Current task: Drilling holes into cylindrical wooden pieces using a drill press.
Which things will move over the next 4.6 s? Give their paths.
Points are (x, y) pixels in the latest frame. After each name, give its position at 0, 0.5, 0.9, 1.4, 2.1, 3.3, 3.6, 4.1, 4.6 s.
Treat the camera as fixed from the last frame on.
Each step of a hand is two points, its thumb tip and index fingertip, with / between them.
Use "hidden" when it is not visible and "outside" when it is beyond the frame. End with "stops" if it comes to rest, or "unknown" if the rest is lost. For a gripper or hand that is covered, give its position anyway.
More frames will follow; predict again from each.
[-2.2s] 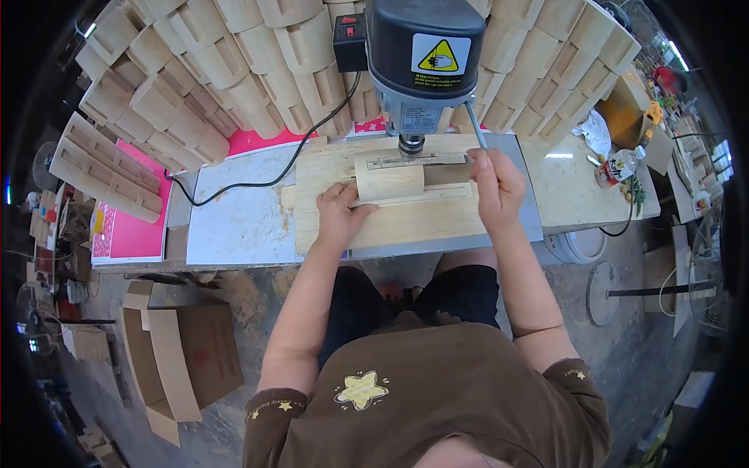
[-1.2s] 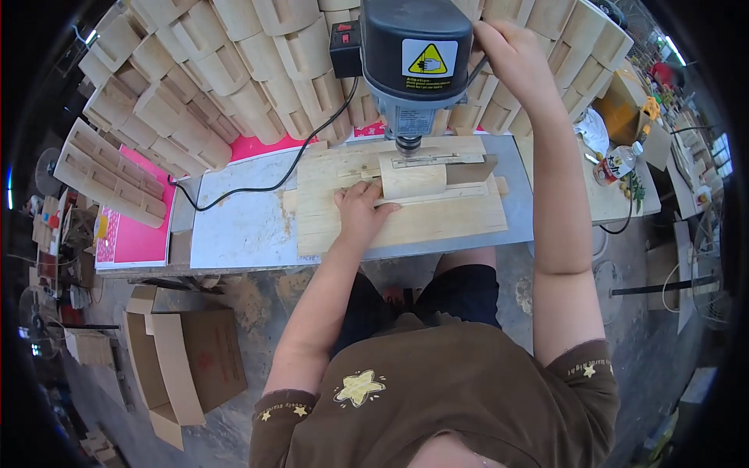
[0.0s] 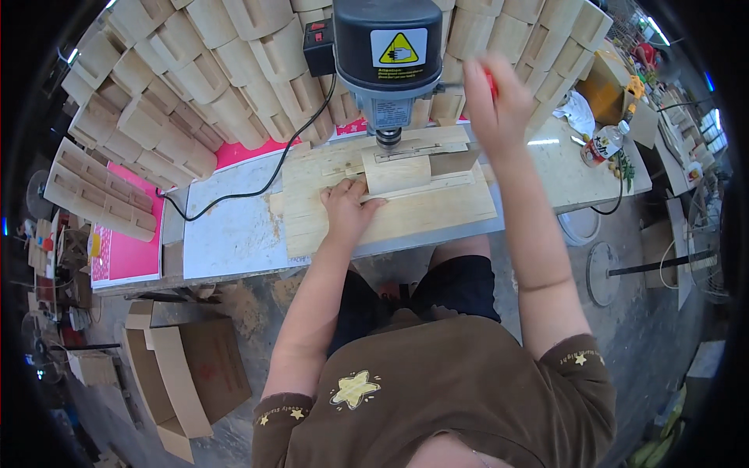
slotted wooden cylinder: (397, 170) (398, 170) (328, 237) (338, 258) (391, 213) (376, 178) stops
wooden drilling jig: (441, 167) (441, 168) (409, 218) (408, 240) (435, 208) (420, 174) stops
drill press lever with red knob: (461, 85) (449, 35) (449, 35) (449, 35) (449, 35) (449, 35) (449, 35) (447, 102) (444, 121)
left hand: (380, 203)/(369, 184) (384, 199)/(371, 179) (314, 259)/(304, 249) (312, 250)/(317, 268) (379, 246)/(353, 215) (361, 212)/(349, 186) stops
right hand: (460, 66)/(462, 64) (449, 140)/(448, 126) (464, 202)/(463, 184) (450, 221)/(446, 204) (446, 209)/(448, 181) (425, 195)/(463, 149) outside/(501, 2) (463, 119)/(462, 121) (441, 153)/(439, 147)

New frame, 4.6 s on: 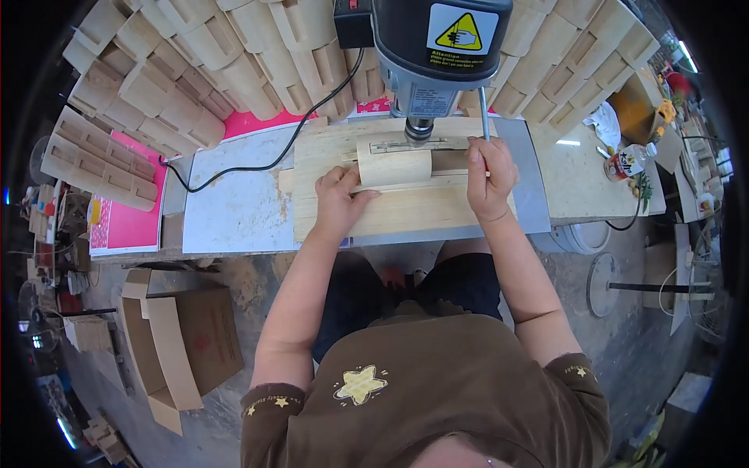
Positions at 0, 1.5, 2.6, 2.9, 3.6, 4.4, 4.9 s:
slotted wooden cylinder: (394, 163) (421, 159) (407, 172) (272, 213) (220, 214) (160, 226) (132, 233)
wooden drilling jig: (441, 164) (464, 162) (453, 180) (423, 219) (422, 207) (425, 223) (437, 232)
drill press lever with red knob: (485, 118) (487, 120) (507, 27) stops
left hand: (374, 195)/(365, 169) (396, 193)/(388, 164) (387, 191)/(379, 169) (265, 235)/(252, 210) (243, 227)/(204, 224) (180, 230)/(164, 238) (145, 227)/(135, 243)
right hand: (471, 149)/(470, 143) (479, 154)/(477, 146) (482, 177)/(481, 158) (480, 216)/(480, 201) (475, 210)/(476, 198) (480, 223)/(479, 209) (492, 235)/(491, 220)

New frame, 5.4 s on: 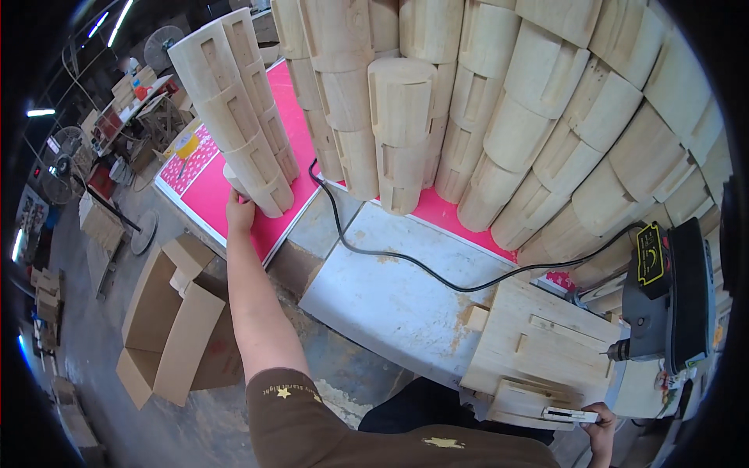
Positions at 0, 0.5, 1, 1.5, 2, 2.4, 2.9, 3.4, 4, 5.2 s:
slotted wooden cylinder: hidden hidden hidden hidden hidden (708, 318) (509, 385) (545, 383) (562, 363) (546, 332)
wooden drilling jig: (547, 408) (538, 399) (533, 401) (534, 401) (532, 413) (556, 399) (558, 388) (569, 388) (588, 374) (577, 353)
left hand: (253, 200)/(238, 185) (221, 163)/(190, 151) unknown
right hand: (579, 426)/(585, 413) (571, 421)/(579, 409) (561, 421)/(570, 408) (554, 420)/(566, 407) (549, 425)/(559, 414) (584, 416)/(590, 403) (587, 389)/(591, 376) (581, 389)/(587, 374) (592, 375)/(606, 360) (621, 344)/(625, 337)

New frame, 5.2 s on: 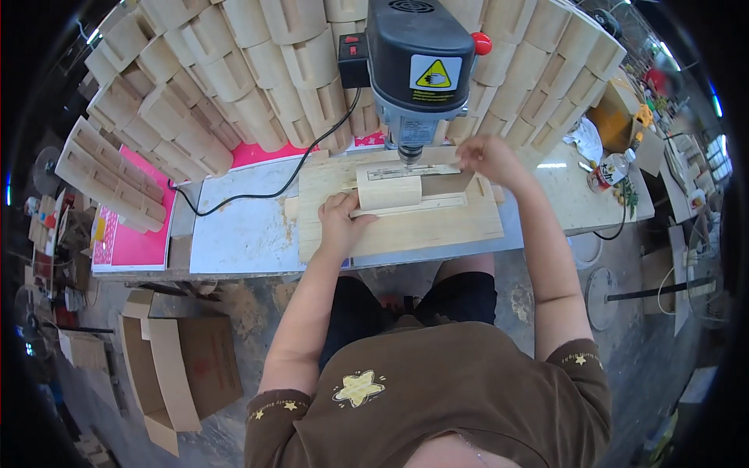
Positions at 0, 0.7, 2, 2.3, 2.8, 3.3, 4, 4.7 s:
slotted wooden cylinder: (389, 188) (384, 185) (408, 185) (411, 185) (409, 186) (409, 187) (336, 236) (413, 221)
wooden drilling jig: (433, 190) (428, 184) (451, 184) (448, 186) (450, 186) (450, 187) (417, 231) (455, 221)
drill press lever with red knob: (479, 53) (477, 115) (476, 111) (469, 139) (480, 97) (480, 64) stops
left hand: (373, 221)/(364, 194) (369, 215)/(362, 192) (393, 215)/(382, 191) (394, 216)/(382, 191) (394, 215)/(383, 191) (399, 210)/(390, 189) (316, 226)/(312, 242) (399, 251)/(380, 229)
right hand: (464, 154)/(465, 147) (478, 124)/(484, 136) (479, 86)/(482, 97) (461, 169)/(459, 166) (476, 66)/(481, 71) (454, 178)/(453, 156) (458, 218)/(456, 200) (463, 218)/(463, 199)

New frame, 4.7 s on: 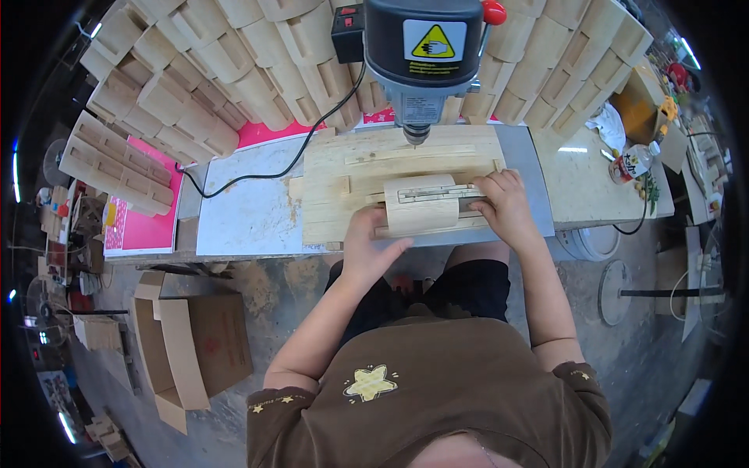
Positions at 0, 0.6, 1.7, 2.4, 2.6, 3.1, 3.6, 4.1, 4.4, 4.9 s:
slotted wooden cylinder: (421, 205) (401, 170) (398, 171) (423, 169) (423, 168) (423, 168) (424, 167) (369, 209) (308, 235) (376, 225)
wooden drilling jig: (466, 206) (442, 169) (444, 171) (466, 168) (467, 168) (466, 169) (467, 167) (436, 207) (426, 222) (432, 223)
drill press lever with red knob: (487, 35) (487, 35) (477, 119) (490, 66) (486, 104) (479, 118) (492, 25) stops
left hand: (405, 236)/(386, 213) (381, 202)/(369, 176) (379, 200)/(370, 180) (402, 200)/(391, 172) (402, 199)/(391, 172) (402, 199)/(391, 171) (410, 193)/(398, 171) (354, 235)/(346, 213) (295, 248)/(291, 236) (350, 214)/(348, 231)
right hand: (475, 203)/(475, 183) (458, 152)/(462, 124) (469, 152)/(467, 141) (494, 33)/(501, 44) (496, 124)/(492, 123) (479, 148)/(477, 142) (496, 33)/(483, 35) (468, 194)/(467, 176) (472, 213)/(470, 194) (470, 214)/(467, 194)

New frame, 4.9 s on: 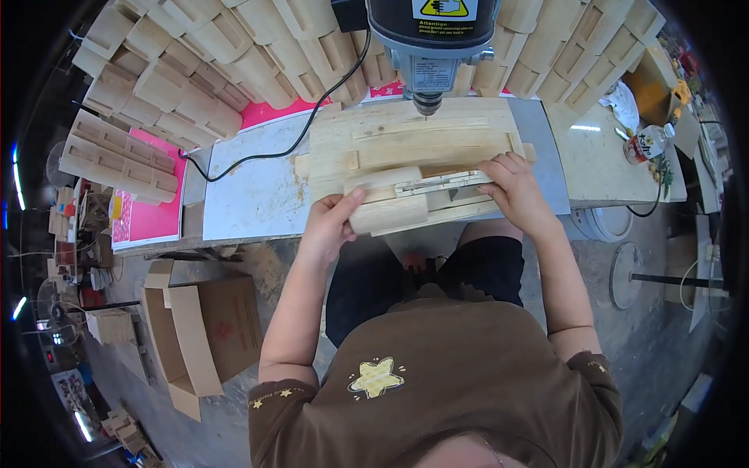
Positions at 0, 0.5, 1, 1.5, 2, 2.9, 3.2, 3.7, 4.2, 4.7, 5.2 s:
slotted wooden cylinder: (386, 201) (425, 153) (407, 144) (409, 143) (407, 143) (433, 144) (432, 142) (437, 142) (394, 164) (223, 206) (211, 201)
wooden drilling jig: (445, 199) (470, 155) (455, 143) (457, 144) (455, 144) (479, 143) (475, 142) (483, 143) (452, 171) (427, 204) (437, 196)
drill press lever with red knob: outside outside outside (511, 55) (493, 91) (499, 81) (491, 91) outside outside hidden hidden
left hand: (358, 191)/(357, 208) (413, 200)/(387, 156) (391, 176)/(377, 155) (394, 178)/(378, 148) (393, 177)/(376, 149) (417, 175)/(400, 147) (418, 174)/(399, 145) (421, 172)/(403, 148) (372, 192)/(360, 166) (237, 218)/(211, 205) (230, 210)/(205, 212)
right hand: (484, 189)/(481, 169) (484, 153)/(486, 124) (475, 110)/(486, 72) (517, 35)/(521, 41) (484, 127)/(481, 112) (508, 108)/(502, 99) (484, 127)/(480, 111) outside (484, 169)/(484, 150) (485, 201)/(485, 186) (495, 200)/(496, 186)

